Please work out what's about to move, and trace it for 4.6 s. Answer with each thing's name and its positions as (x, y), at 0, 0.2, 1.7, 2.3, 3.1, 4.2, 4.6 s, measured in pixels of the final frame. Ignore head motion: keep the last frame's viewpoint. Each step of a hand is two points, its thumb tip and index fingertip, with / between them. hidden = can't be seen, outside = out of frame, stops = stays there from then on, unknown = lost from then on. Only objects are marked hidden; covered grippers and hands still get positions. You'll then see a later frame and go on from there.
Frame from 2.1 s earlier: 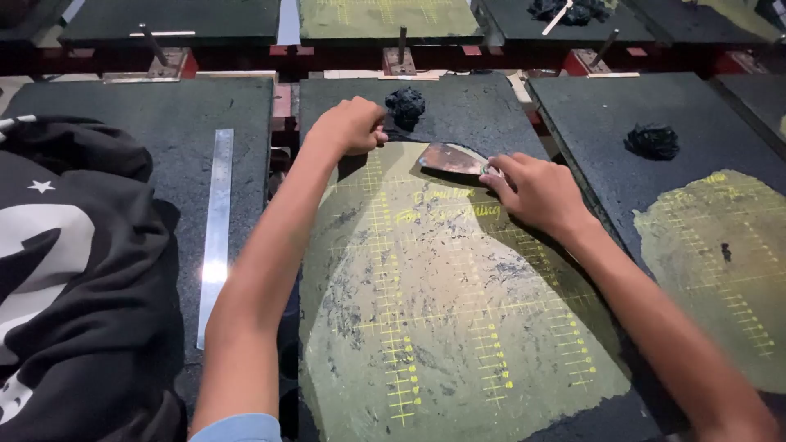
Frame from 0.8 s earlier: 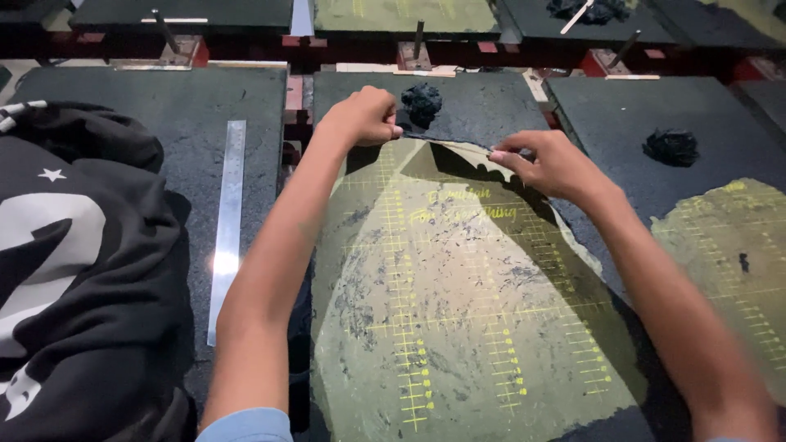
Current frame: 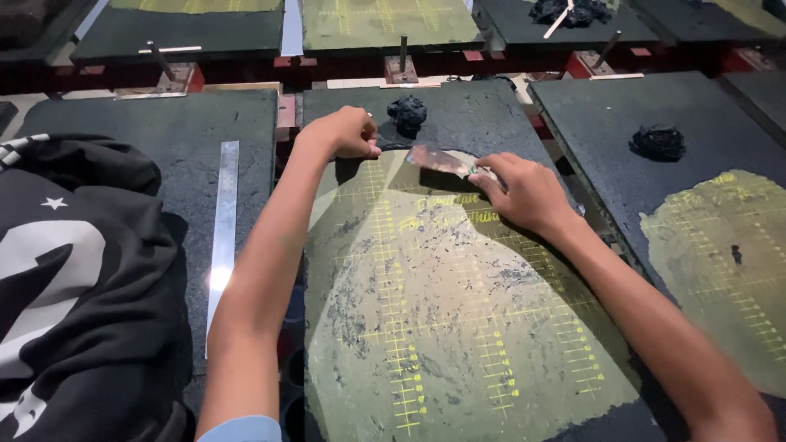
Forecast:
metal putty scraper: (450, 165) (426, 169) (439, 149) (410, 172) (411, 158) (470, 150) (451, 174)
black rubbery coating strip: (393, 145) (394, 145) (396, 146) (405, 146) (400, 145) (428, 147) (427, 147)
left hand: (377, 154)/(370, 153) (379, 152)/(368, 151) (390, 141)/(378, 130) (390, 146)/(380, 147) (388, 146)/(380, 149) (416, 153)/(414, 146) (420, 148)/(412, 141)
right hand: (474, 178)/(475, 165) (459, 181)/(458, 168) (471, 158)/(469, 151) (442, 176)/(441, 165) (437, 165)/(439, 162) (491, 169)/(495, 157) (486, 182)/(488, 172)

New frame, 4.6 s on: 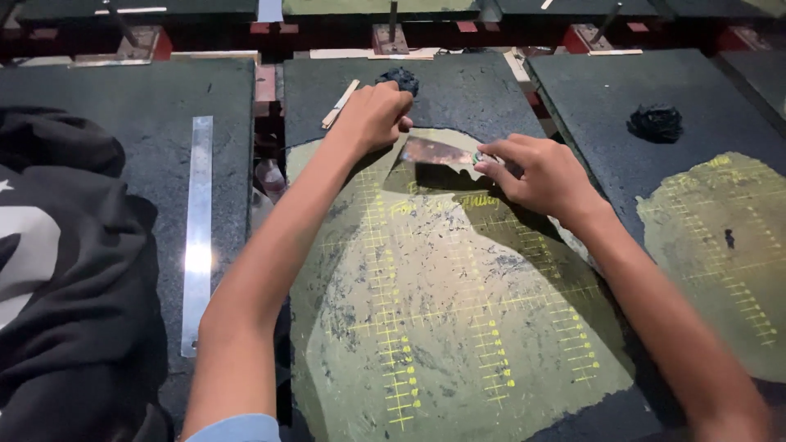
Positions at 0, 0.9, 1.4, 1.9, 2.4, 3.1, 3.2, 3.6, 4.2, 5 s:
metal putty scraper: (445, 155) (460, 136) (433, 135) (439, 133) (452, 136) (435, 135) (438, 132) (428, 130) (497, 105) (469, 131)
black rubbery coating strip: (418, 125) (419, 125) (420, 123) (418, 123) (422, 124) (418, 123) (417, 123) (414, 123) (385, 120) (387, 121)
left hand: (410, 125)/(401, 118) (407, 115)/(394, 117) (404, 118)/(395, 120) (406, 120)/(396, 118) (404, 116)/(393, 115) (407, 116)/(404, 112) (406, 116)/(397, 116) (403, 114)/(395, 114) (382, 54)/(397, 63) (355, 126)/(358, 131)
right hand: (481, 163)/(483, 153) (486, 147)/(486, 145) (460, 144)/(459, 139) (458, 141)/(459, 146) (474, 147)/(474, 150) (458, 141)/(454, 145) (457, 146)/(455, 146) (444, 139)/(445, 145) (514, 135)/(514, 135) (494, 156)/(500, 143)

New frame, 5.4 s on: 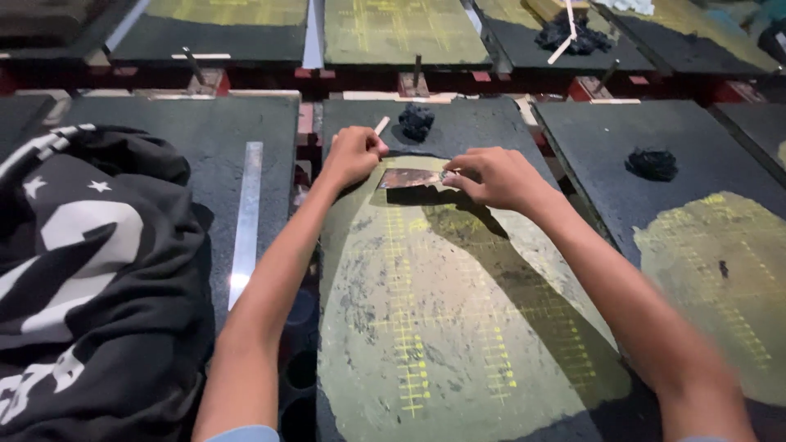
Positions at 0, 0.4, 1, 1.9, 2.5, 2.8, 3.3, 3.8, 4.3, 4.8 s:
metal putty scraper: (420, 179) (435, 166) (442, 160) (524, 180) (572, 275) (494, 221) (454, 160) (445, 145) (458, 142) (458, 179)
black rubbery coating strip: (403, 153) (398, 153) (396, 153) (411, 154) (427, 162) (424, 157) (422, 158) (418, 155) (420, 152) (429, 154)
left hand: (378, 153)/(385, 156) (379, 151)/(383, 152) (380, 147)/(382, 150) (392, 132)/(391, 108) (415, 167)/(399, 161) (409, 150)/(401, 149) (414, 149)/(413, 150) (416, 146)/(407, 153) (413, 143)/(401, 143) (421, 133)/(402, 139)
right hand: (448, 181)/(448, 175) (460, 177)/(457, 172) (463, 174)/(461, 174) (558, 196)/(558, 188) (587, 321)/(601, 303) (508, 226)/(523, 207) (435, 149)/(458, 156) (424, 132)/(443, 154) (433, 113)/(454, 139) (436, 172)/(453, 188)

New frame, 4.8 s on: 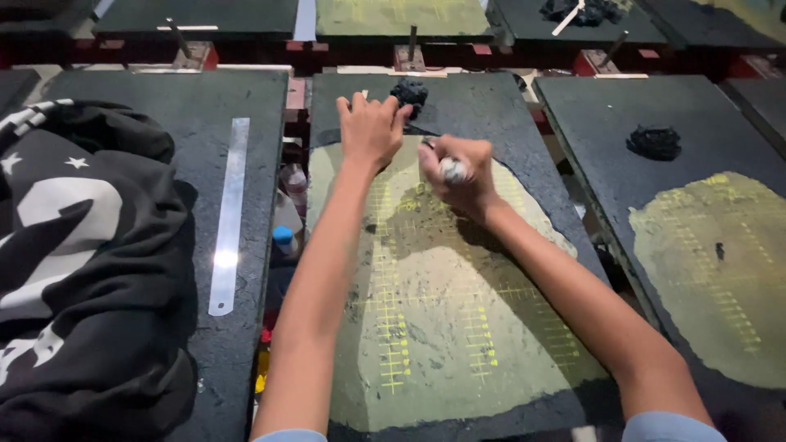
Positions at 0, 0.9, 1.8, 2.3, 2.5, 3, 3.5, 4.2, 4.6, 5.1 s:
metal putty scraper: (442, 157) (440, 157) (442, 169) (442, 161) (440, 162) (458, 148) (445, 157) (438, 159) (454, 145) (454, 158)
left hand: (408, 109)/(389, 116) (423, 151)/(441, 143) (436, 142)/(441, 153) (434, 134)/(432, 150) (438, 132)/(436, 150) (435, 159)/(431, 141) (450, 136)/(430, 133) (446, 136)/(440, 129) (451, 142)/(450, 128) (439, 147)/(431, 144)
right hand: (419, 150)/(437, 167) (422, 142)/(435, 163) (423, 151)/(439, 173) (424, 146)/(439, 164) (424, 146)/(433, 163) (440, 133)/(451, 157) (425, 142)/(432, 162) (409, 147)/(423, 165) (410, 164)/(422, 182) (426, 152)/(436, 171)

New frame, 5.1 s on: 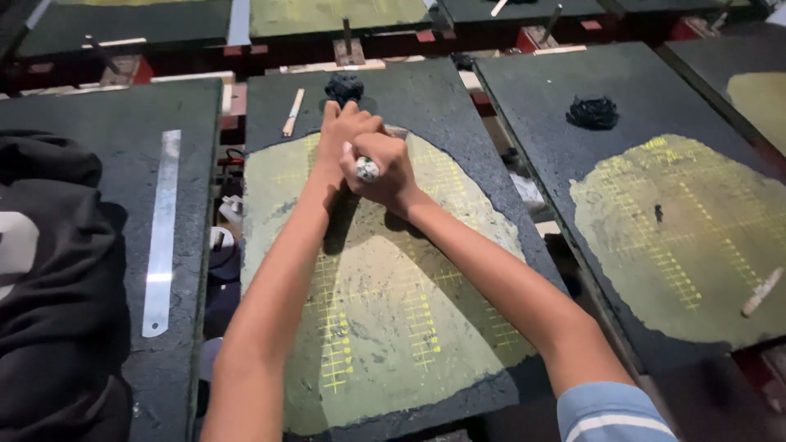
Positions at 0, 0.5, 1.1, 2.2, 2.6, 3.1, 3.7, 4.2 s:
metal putty scraper: (378, 150) (382, 144) (385, 141) (382, 126) (374, 116) (424, 141) (361, 139) (359, 133)
black rubbery coating strip: hidden (366, 125) (359, 127) hidden hidden (352, 125) (348, 124) (345, 126)
left hand: (376, 140)/(365, 137) (362, 123)/(367, 105) (338, 123)/(345, 114) (351, 119)/(346, 120) (347, 120)/(344, 112) (332, 120)/(328, 126) stops
right hand: (349, 146)/(363, 165) (336, 166)/(348, 174) (337, 168)/(348, 174) (337, 154)/(347, 165) (345, 101)/(365, 84) (471, 154)/(464, 127) (387, 150)/(383, 142) (384, 139)/(377, 130)

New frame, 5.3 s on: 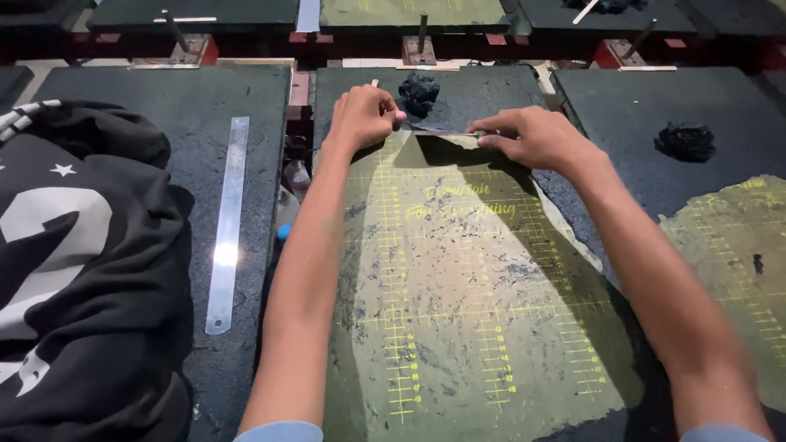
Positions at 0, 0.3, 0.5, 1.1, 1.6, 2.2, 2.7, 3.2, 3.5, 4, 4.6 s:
metal putty scraper: (447, 134) (430, 137) (454, 135) (455, 92) (450, 100) stops
black rubbery coating strip: (416, 128) (416, 127) (415, 126) (400, 128) (401, 126) (405, 122) (406, 124) (415, 125) stops
left hand: (396, 119)/(399, 124) (397, 118)/(397, 120) (396, 115)/(398, 118) (380, 59)/(367, 25) (372, 131)/(374, 129) (368, 132)/(377, 119) (380, 122)/(370, 120) (374, 125)/(386, 124) (372, 130)/(379, 116) (381, 118)/(382, 110) (391, 125)/(387, 120)
right hand: (479, 144)/(470, 130) (455, 143)/(448, 130) (485, 141)/(475, 128) (471, 114)/(469, 102) (462, 121)/(464, 109) stops

